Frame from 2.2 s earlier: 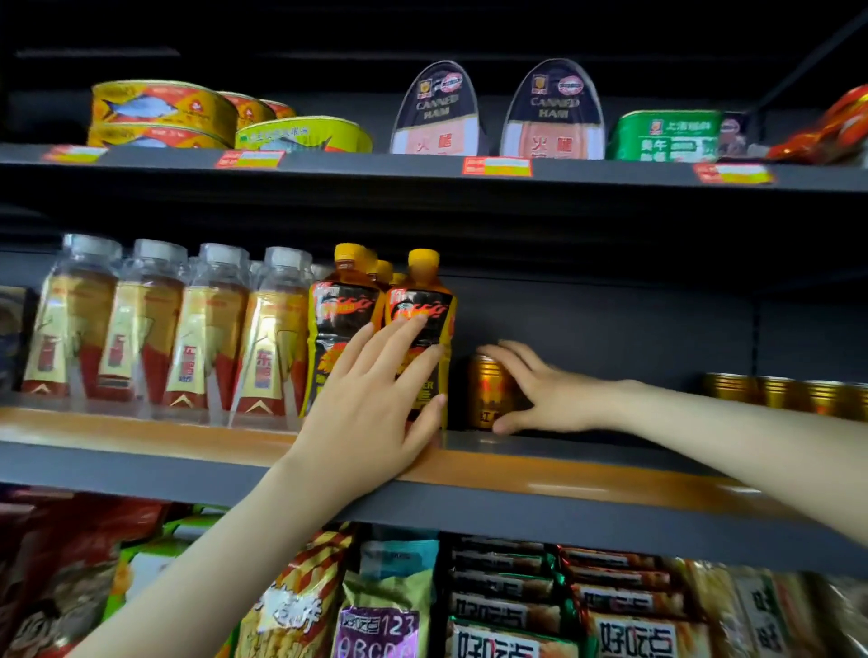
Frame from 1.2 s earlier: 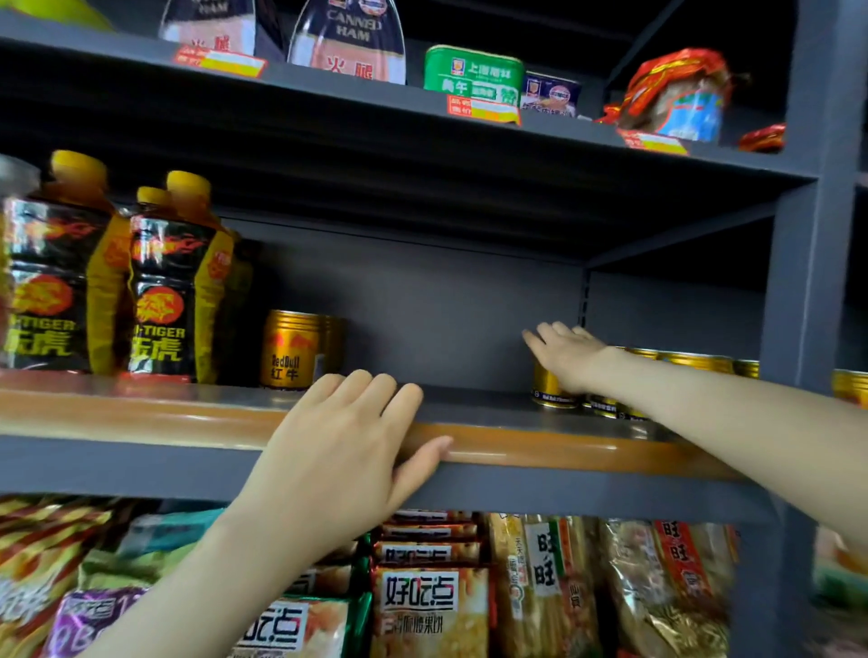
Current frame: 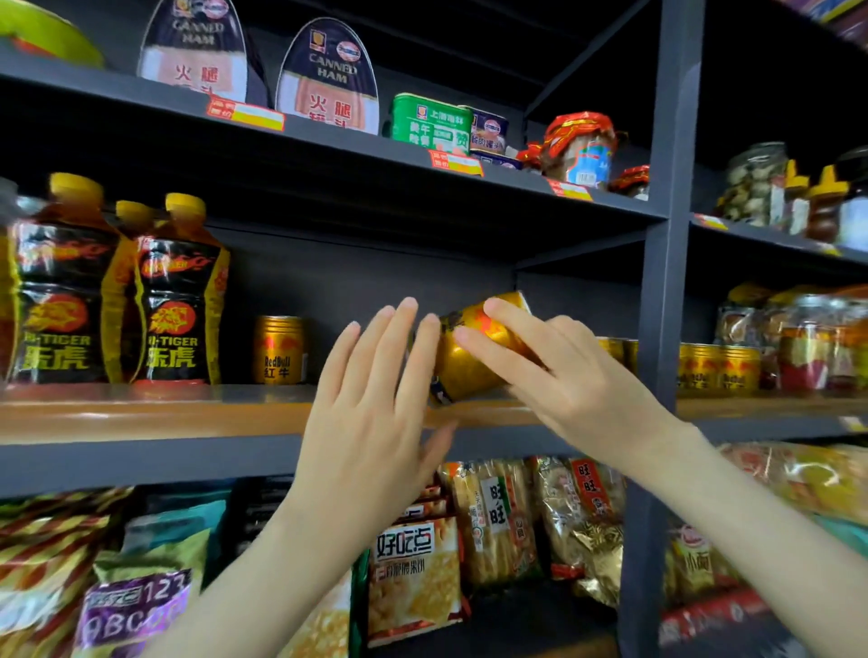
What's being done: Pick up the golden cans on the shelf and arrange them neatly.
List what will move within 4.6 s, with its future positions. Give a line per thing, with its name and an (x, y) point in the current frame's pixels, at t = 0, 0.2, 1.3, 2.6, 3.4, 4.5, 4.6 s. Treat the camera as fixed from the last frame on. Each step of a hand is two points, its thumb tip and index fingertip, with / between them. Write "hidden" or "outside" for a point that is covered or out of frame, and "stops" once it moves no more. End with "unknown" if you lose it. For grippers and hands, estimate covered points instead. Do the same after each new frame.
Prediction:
golden Red Bull can: (481, 347) (439, 452) outside outside outside (273, 353) (269, 353)
left hand: (444, 414)/(418, 319) (425, 510)/(387, 401) outside outside outside (211, 337)/(209, 298) (210, 337)/(210, 298)
right hand: (506, 360)/(469, 320) (453, 461)/(418, 417) outside outside outside (252, 383)/(270, 320) (246, 383)/(264, 320)

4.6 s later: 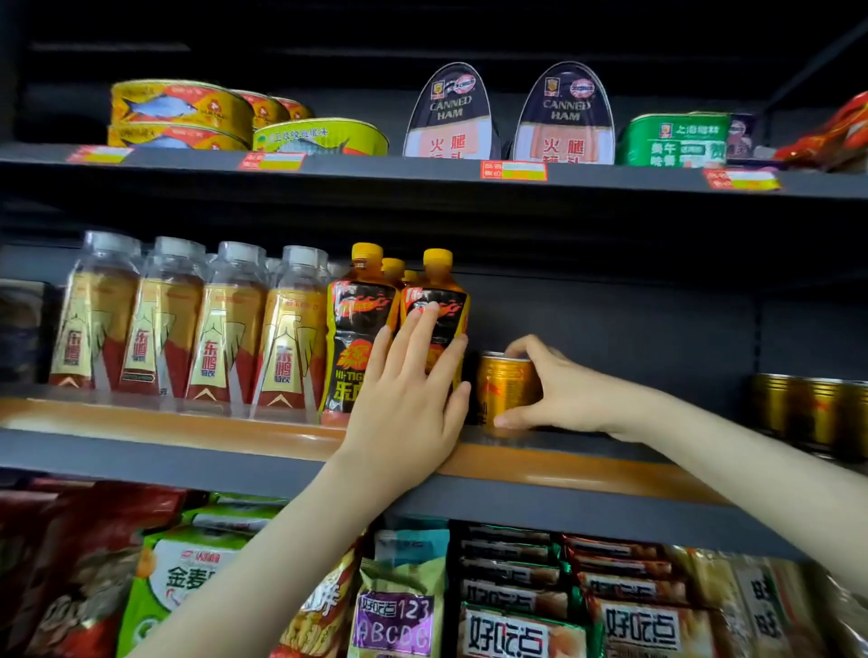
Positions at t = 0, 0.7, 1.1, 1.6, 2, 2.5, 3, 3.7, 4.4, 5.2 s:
left hand: (463, 378)/(455, 339) (712, 430)/(678, 392) (853, 444)/(786, 404) outside/(781, 452) outside/(800, 451) outside outside outside outside outside
right hand: (487, 422)/(497, 359) (768, 406)/(791, 345) (863, 417)/outside (861, 417)/outside outside/(864, 352) outside outside outside outside outside

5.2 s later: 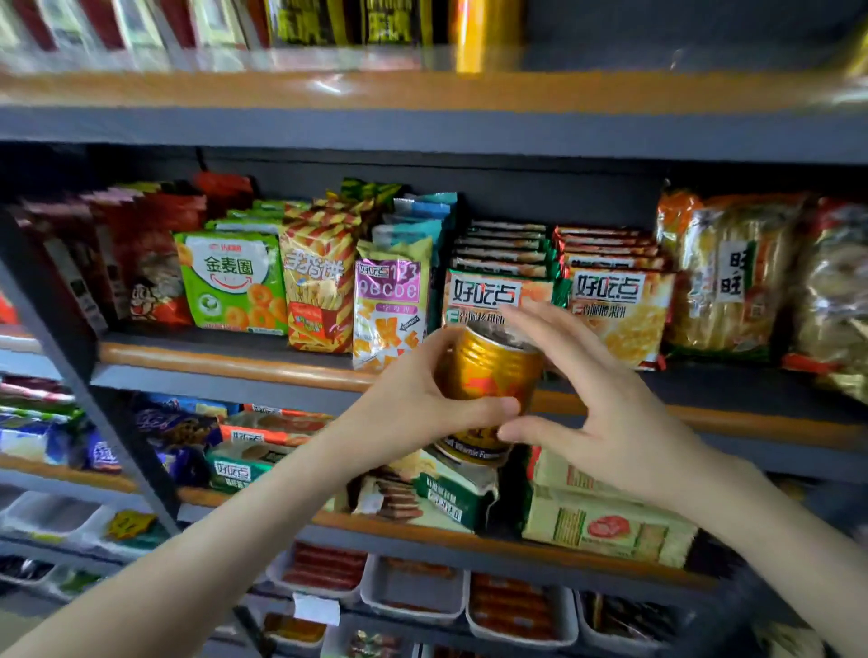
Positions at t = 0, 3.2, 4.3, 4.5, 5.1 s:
golden Red Bull can: (488, 391) (555, 39) stops
left hand: (520, 407)/(497, 345) (519, 27)/outside (766, 112)/(706, 53) (763, 115)/(704, 53) outside
right hand: (496, 442)/(488, 307) outside outside outside outside

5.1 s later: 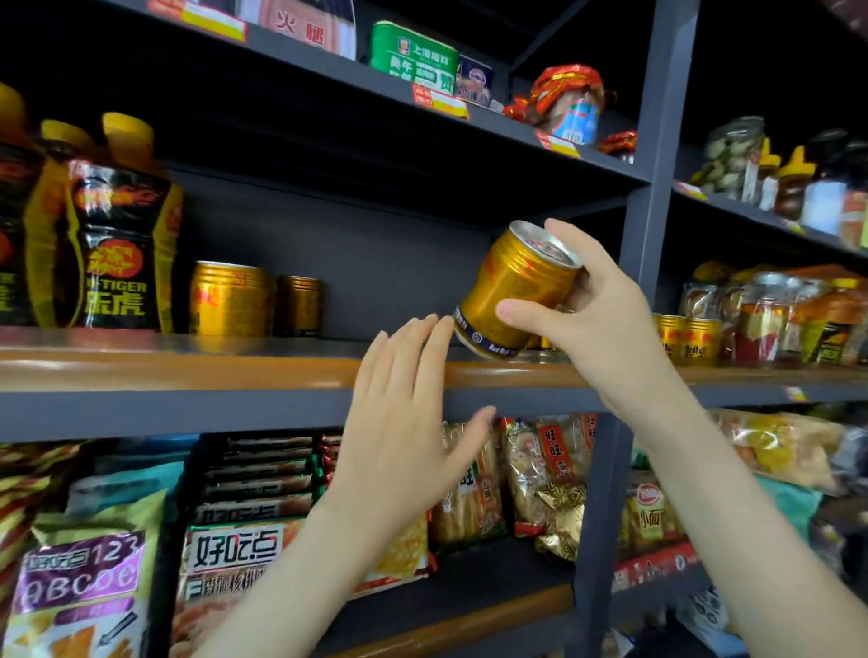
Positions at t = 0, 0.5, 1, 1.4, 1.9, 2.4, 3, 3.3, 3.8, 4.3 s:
golden Red Bull can: (517, 290) (412, 580) outside outside outside outside outside outside (411, 426) (338, 290)
left hand: (491, 398)/(447, 316) (449, 654)/(402, 534) outside outside outside outside outside outside (357, 491)/(343, 398) (244, 300)/(233, 265)
right hand: (496, 308)/(544, 216) (395, 645)/(409, 502) outside outside outside outside outside outside (410, 493)/(432, 352) (327, 310)/(320, 251)

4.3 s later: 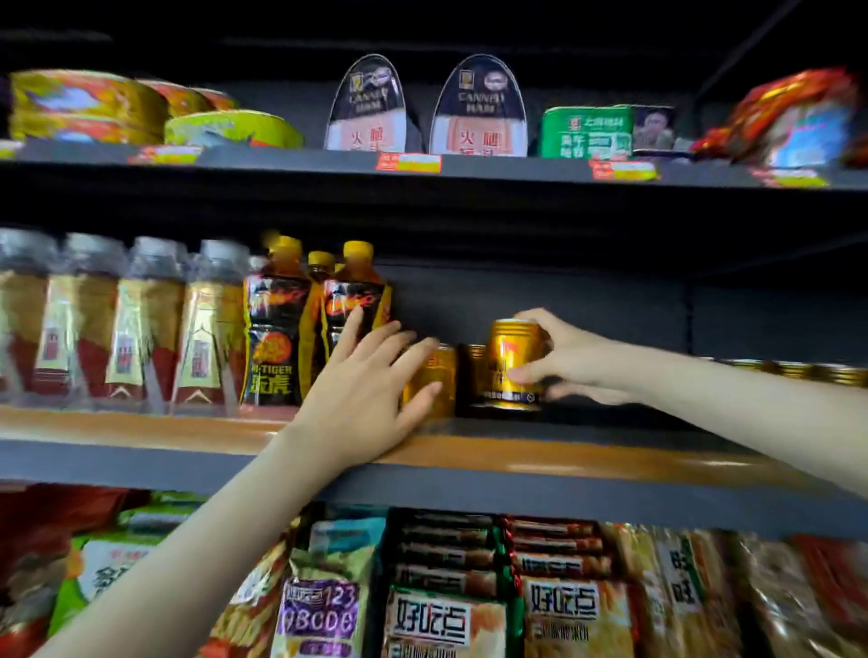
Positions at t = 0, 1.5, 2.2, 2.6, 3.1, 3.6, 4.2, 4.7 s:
golden Red Bull can: (515, 364) (478, 378) stops
golden Red Bull can: hidden (698, 389) (701, 380) (725, 350) outside outside outside outside
left hand: (436, 381)/(425, 347) (630, 423)/(569, 398) (638, 415)/(582, 382) (689, 449)/(623, 354) outside/(616, 634) outside outside outside
right hand: (506, 384)/(497, 325) (720, 423)/(678, 367) (721, 367)/(674, 360) (825, 333)/(715, 313) outside/(591, 628) outside outside outside

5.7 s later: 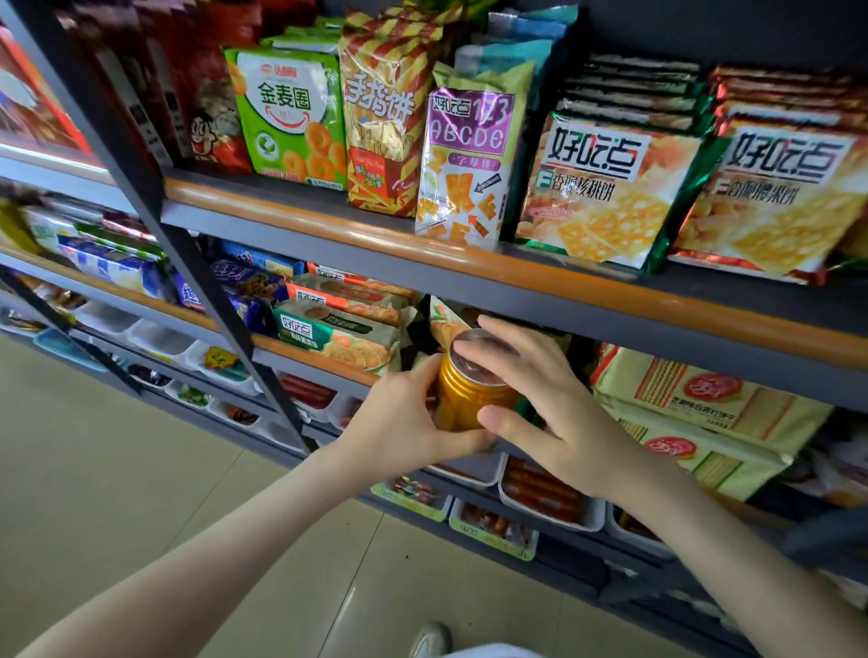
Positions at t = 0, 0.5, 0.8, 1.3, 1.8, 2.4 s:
golden Red Bull can: (476, 389) (457, 347) (470, 290) hidden outside outside
left hand: (502, 433)/(476, 368) (475, 332)/(484, 353) (497, 282)/(486, 311) unknown
right hand: (476, 400)/(451, 343) (477, 407)/(465, 323) (496, 343)/(485, 249) unknown

